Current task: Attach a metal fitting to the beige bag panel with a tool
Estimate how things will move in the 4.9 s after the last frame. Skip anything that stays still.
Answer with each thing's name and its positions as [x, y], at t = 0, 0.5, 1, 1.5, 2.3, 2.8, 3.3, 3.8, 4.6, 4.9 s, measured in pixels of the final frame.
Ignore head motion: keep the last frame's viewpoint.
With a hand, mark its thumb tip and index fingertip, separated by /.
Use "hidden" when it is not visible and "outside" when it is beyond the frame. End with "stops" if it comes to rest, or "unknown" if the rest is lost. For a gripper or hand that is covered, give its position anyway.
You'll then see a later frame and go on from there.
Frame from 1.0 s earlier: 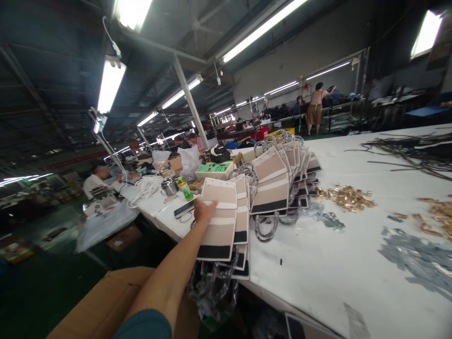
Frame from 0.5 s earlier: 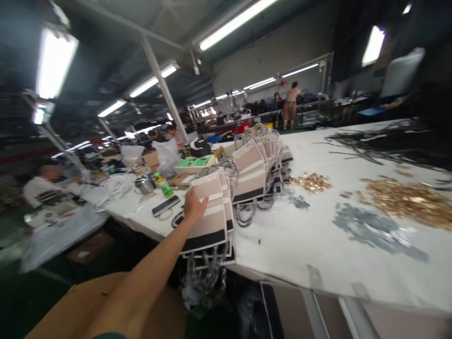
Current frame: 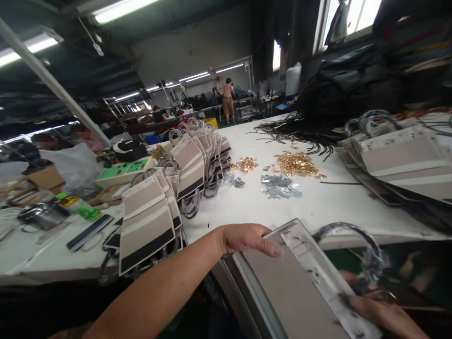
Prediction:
beige bag panel with burgundy front and handle: [272, 297] [255, 297] [249, 273] stops
dark metal hand tool with wrapped handle: hidden hidden [314, 309] [302, 310] [289, 238] [291, 238] hidden hidden [293, 193] [287, 204]
small silver metal backing plate: hidden hidden hidden hidden hidden hidden hidden hidden [287, 195] [274, 210]
left hand: [287, 261]/[285, 262] [285, 245]/[288, 231] [270, 232]/[277, 223] [268, 231]/[267, 224] [272, 243]/[269, 228] stops
right hand: [354, 292]/[326, 278] [336, 302]/[310, 275] [299, 272]/[292, 269] [294, 268]/[304, 288] [282, 235]/[278, 230] [282, 233]/[278, 227] [283, 237]/[279, 228] [280, 232]/[282, 234] [289, 195]/[290, 196] [279, 210]/[280, 212]

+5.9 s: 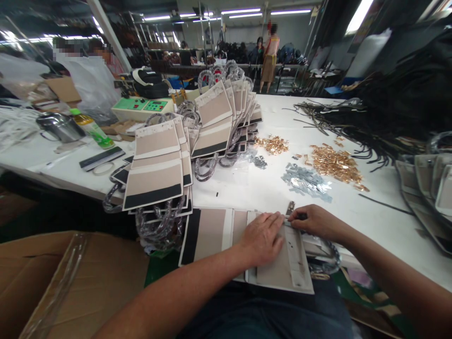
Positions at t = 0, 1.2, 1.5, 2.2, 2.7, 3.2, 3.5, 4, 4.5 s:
dark metal hand tool with wrapped handle: [302, 217] [303, 225] [285, 180] [266, 161] [316, 235] [306, 242] [302, 242] [304, 242] [334, 234]
small square metal washer: hidden hidden hidden [261, 166] [298, 243] [294, 248] stops
left hand: [285, 239]/[284, 217] [285, 242]/[288, 224] [283, 243]/[286, 224] [285, 245]/[285, 225] [287, 241]/[290, 225] [288, 242]/[291, 225] [288, 242]/[291, 226] [292, 247]/[290, 226] [292, 249]/[291, 225]
right hand: [293, 223]/[290, 226] [293, 224]/[290, 228] [275, 181]/[275, 182] [262, 165]/[262, 165] [296, 236]/[297, 240] [296, 244]/[290, 245] [295, 242]/[290, 242] [295, 242]/[297, 245] [324, 206]/[329, 219]

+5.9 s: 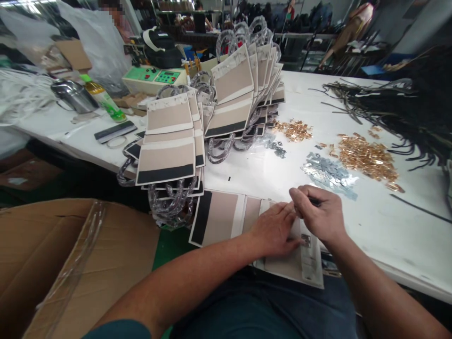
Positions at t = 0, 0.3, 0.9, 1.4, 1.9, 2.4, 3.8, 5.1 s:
dark metal hand tool with wrapped handle: [312, 202] [313, 209] [321, 209] [340, 215] [326, 228] [323, 230] [344, 230] [320, 227]
left hand: [306, 243]/[302, 211] [305, 242]/[300, 212] [305, 242]/[298, 211] [306, 242]/[300, 212] [305, 242]/[300, 213] [313, 277]/[315, 245] [297, 276]/[309, 243] [299, 273]/[307, 244]
right hand: [289, 189]/[300, 212] [313, 185]/[320, 208] [335, 188]/[340, 214] [316, 203]/[326, 226] [312, 231]/[312, 231] [313, 232]/[315, 233] [373, 206]/[366, 220] [300, 212]/[312, 234]

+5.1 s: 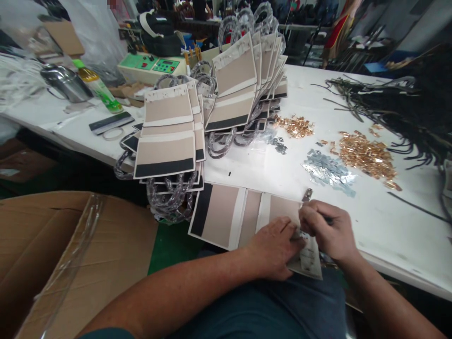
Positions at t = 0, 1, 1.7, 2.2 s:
beige bag panel with burgundy front and handle: [253, 224] [264, 200] [293, 243] [295, 236]
left hand: [297, 267]/[306, 239] [310, 179]/[303, 165] unknown
right hand: [302, 208]/[312, 229] outside/[422, 273] unknown

